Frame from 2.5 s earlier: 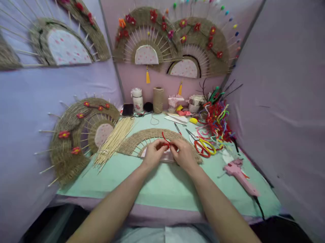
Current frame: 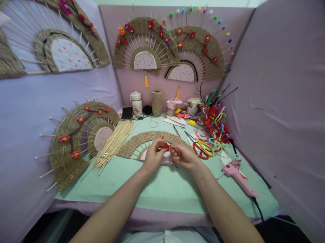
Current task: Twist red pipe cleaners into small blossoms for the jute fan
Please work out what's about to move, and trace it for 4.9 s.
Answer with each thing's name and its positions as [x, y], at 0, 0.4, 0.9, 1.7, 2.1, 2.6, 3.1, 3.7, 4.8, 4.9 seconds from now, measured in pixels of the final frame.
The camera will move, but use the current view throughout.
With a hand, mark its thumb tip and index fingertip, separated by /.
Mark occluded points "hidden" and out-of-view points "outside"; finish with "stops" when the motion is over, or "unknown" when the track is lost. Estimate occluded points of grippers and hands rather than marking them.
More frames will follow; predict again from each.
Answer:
right hand: [170, 146]/[172, 149] [170, 145]/[168, 145] [171, 146]/[169, 147] [170, 147]/[168, 147] [169, 147]/[169, 146] [169, 146]/[170, 146] [171, 145]/[168, 144] [169, 146]/[167, 143] [170, 146]/[168, 149] [170, 147]/[168, 150]

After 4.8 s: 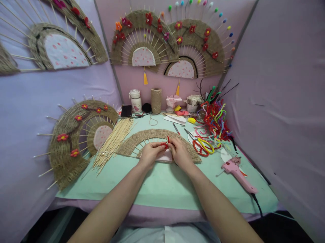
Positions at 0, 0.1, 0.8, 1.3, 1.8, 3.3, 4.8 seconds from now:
left hand: [167, 146]/[167, 143] [168, 146]/[167, 144] [168, 146]/[169, 149] [163, 140]/[164, 143] [165, 143]/[165, 145] [164, 143]/[164, 144] [166, 144]/[166, 144]

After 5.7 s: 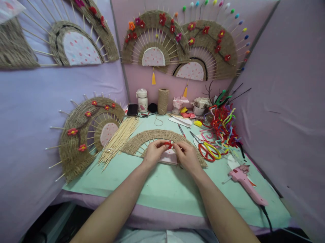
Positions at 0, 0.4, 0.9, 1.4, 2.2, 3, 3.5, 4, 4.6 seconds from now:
red pipe cleaner: [169, 145] [171, 147] [169, 146] [169, 145] [173, 156] [171, 150] [173, 153] [172, 147] [173, 151]
left hand: [171, 145]/[171, 143] [173, 148]/[171, 144] [171, 149]/[170, 144] [171, 149]/[170, 145] [173, 159]/[175, 156] [172, 154]/[174, 150] [172, 155]/[174, 154] [172, 151]/[171, 148] [174, 154]/[174, 151]
right hand: [175, 145]/[172, 147] [175, 146]/[173, 145] [175, 146]/[173, 146] [175, 146]/[173, 144] [175, 149]/[174, 153] [177, 149]/[172, 149] [174, 150]/[175, 156] [177, 149]/[173, 145] [175, 148]/[175, 154]

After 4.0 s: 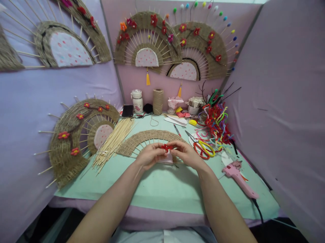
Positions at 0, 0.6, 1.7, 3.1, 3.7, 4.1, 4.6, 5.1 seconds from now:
right hand: [171, 149]/[167, 145] [169, 148]/[170, 153] [169, 150]/[167, 151] [172, 141]/[168, 143] [172, 143]/[170, 141] [169, 147]/[165, 145] stops

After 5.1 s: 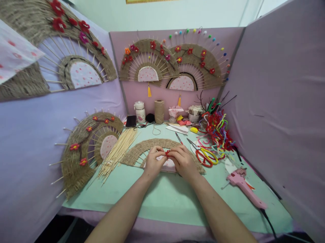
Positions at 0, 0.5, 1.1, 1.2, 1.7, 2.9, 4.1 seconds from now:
right hand: [170, 156]/[167, 156] [176, 152]/[173, 146] [173, 152]/[171, 154] stops

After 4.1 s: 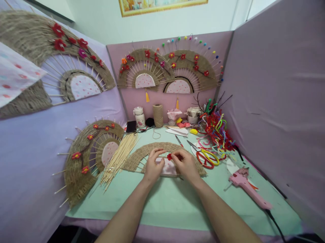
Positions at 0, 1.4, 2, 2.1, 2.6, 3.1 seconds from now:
left hand: [164, 158]/[168, 153] [168, 159]/[170, 157] [169, 159]/[170, 158] stops

